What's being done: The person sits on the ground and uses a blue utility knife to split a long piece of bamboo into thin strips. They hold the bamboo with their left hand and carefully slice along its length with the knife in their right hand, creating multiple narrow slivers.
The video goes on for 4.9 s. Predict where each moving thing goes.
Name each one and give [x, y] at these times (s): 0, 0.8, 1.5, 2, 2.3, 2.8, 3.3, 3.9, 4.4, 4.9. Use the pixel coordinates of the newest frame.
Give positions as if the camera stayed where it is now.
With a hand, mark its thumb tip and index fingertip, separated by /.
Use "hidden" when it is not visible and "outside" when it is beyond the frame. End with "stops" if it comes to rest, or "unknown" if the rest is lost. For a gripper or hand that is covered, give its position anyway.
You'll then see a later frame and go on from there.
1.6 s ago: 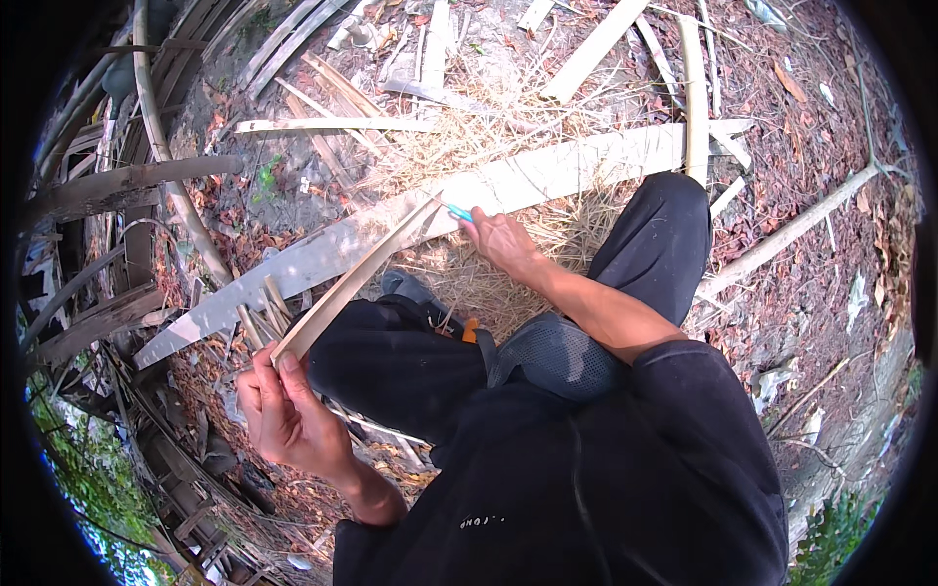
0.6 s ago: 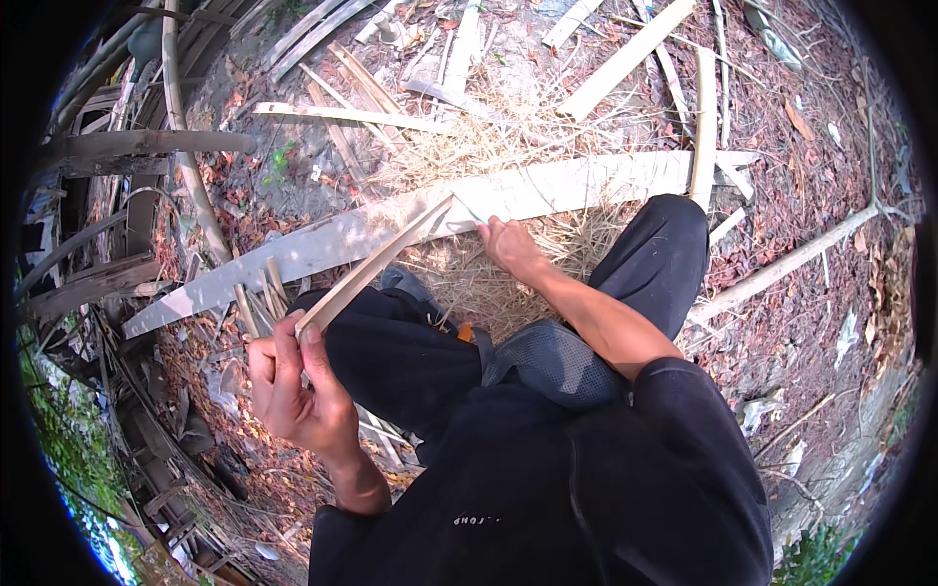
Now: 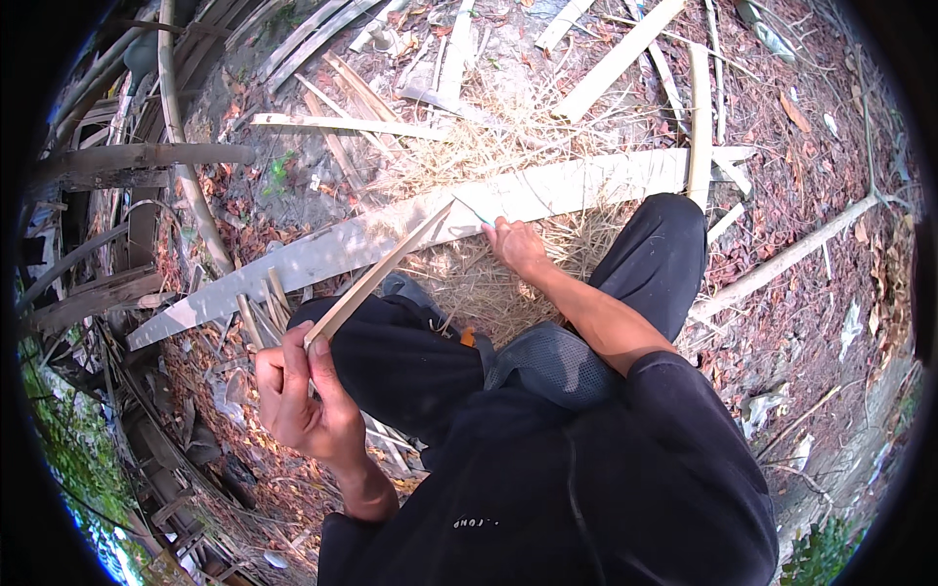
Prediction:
narrow bamboo strip: [381, 268] [363, 273] [366, 273] [392, 259] [362, 263] [369, 256] [364, 260] [353, 271] [362, 263] [355, 270]
blue-handled knife: [482, 221] [392, 292] [413, 275] [493, 229] [483, 241] [464, 221] [461, 225] [377, 306] [430, 266] [416, 268]
left hand: [313, 338]/[298, 323] [323, 324]/[307, 312] [323, 321]/[306, 310] [330, 324]/[318, 313] [293, 317]/[280, 305] [304, 307]/[292, 294] [298, 319]/[285, 306] [314, 321]/[293, 308] [306, 314]/[286, 301] [297, 322]/[282, 307]
right hand: [479, 227]/[495, 233] [407, 315]/[441, 305] [435, 291]/[466, 291] [488, 246]/[510, 243] [484, 252]/[514, 260] [463, 235]/[484, 240] [467, 236]/[488, 239] [396, 327]/[434, 323] [429, 290]/[457, 291] [430, 285]/[462, 289]

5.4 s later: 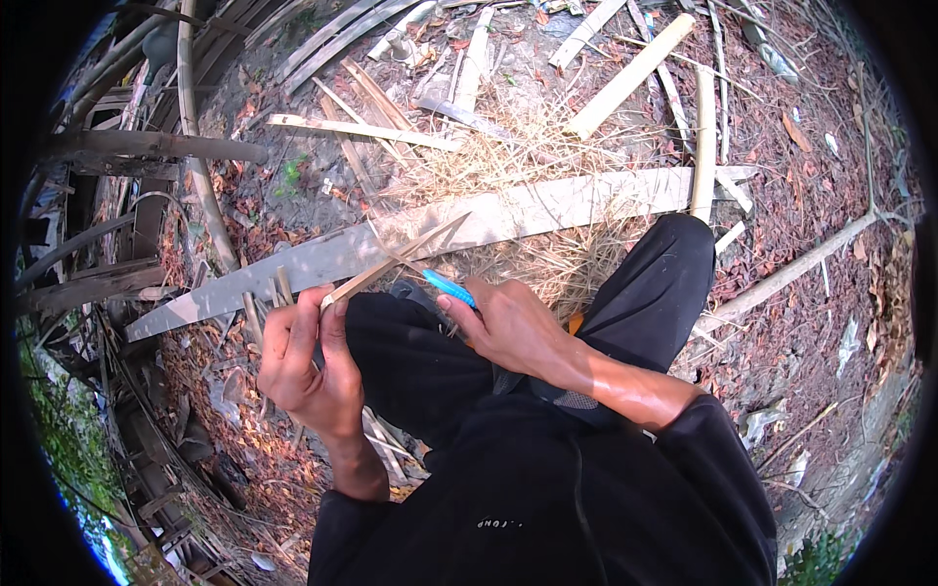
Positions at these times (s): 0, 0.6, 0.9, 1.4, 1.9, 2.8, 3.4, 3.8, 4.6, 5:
narrow bamboo strip: [396, 258] [403, 255] [405, 254] [385, 264] [367, 267] [377, 258] [380, 266] [396, 268] [390, 263] [368, 271]
blue-handled knife: [438, 281] [483, 242] [494, 235] [480, 241] [399, 283] [445, 264] [431, 252] [513, 233] [489, 225] [492, 232]
left hand: [331, 299]/[317, 281] [339, 306]/[328, 292] [345, 308]/[331, 293] [323, 318]/[309, 307] [326, 310]/[308, 297] [323, 299]/[309, 286] [317, 304]/[302, 293] [331, 307]/[317, 293] [321, 307]/[305, 293] [299, 324]/[287, 315]
right hand: [449, 299]/[478, 304] [476, 254]/[501, 263] [488, 253]/[502, 242] [487, 245]/[505, 257] [412, 303]/[432, 290] [452, 281]/[474, 278] [444, 260]/[461, 259] [509, 242]/[523, 244] [490, 236]/[505, 237] [490, 237]/[508, 249]

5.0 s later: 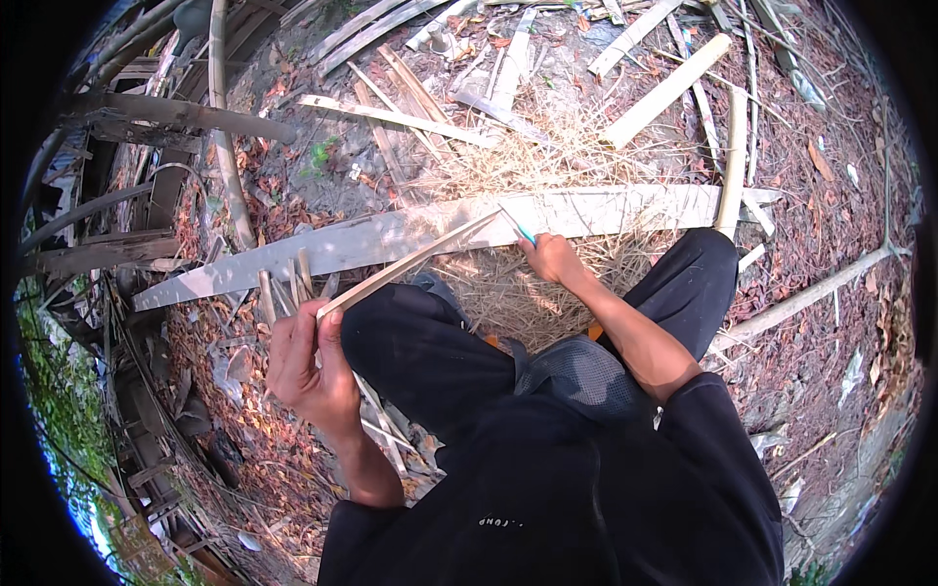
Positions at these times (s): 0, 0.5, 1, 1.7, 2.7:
narrow bamboo strip: [410, 259] [430, 254] [427, 251] [421, 250] [442, 255]
blue-handled knife: [523, 233] [494, 265] [476, 265] [488, 249] [506, 252]
left hand: [332, 308]/[320, 296] [367, 296]/[353, 280] [359, 294]/[343, 276] [350, 288]/[332, 271] [372, 300]/[359, 281]
right hand: [522, 237]/[537, 251] [490, 286]/[506, 291] [487, 277]/[502, 282] [489, 258]/[504, 262] [507, 264]/[516, 264]

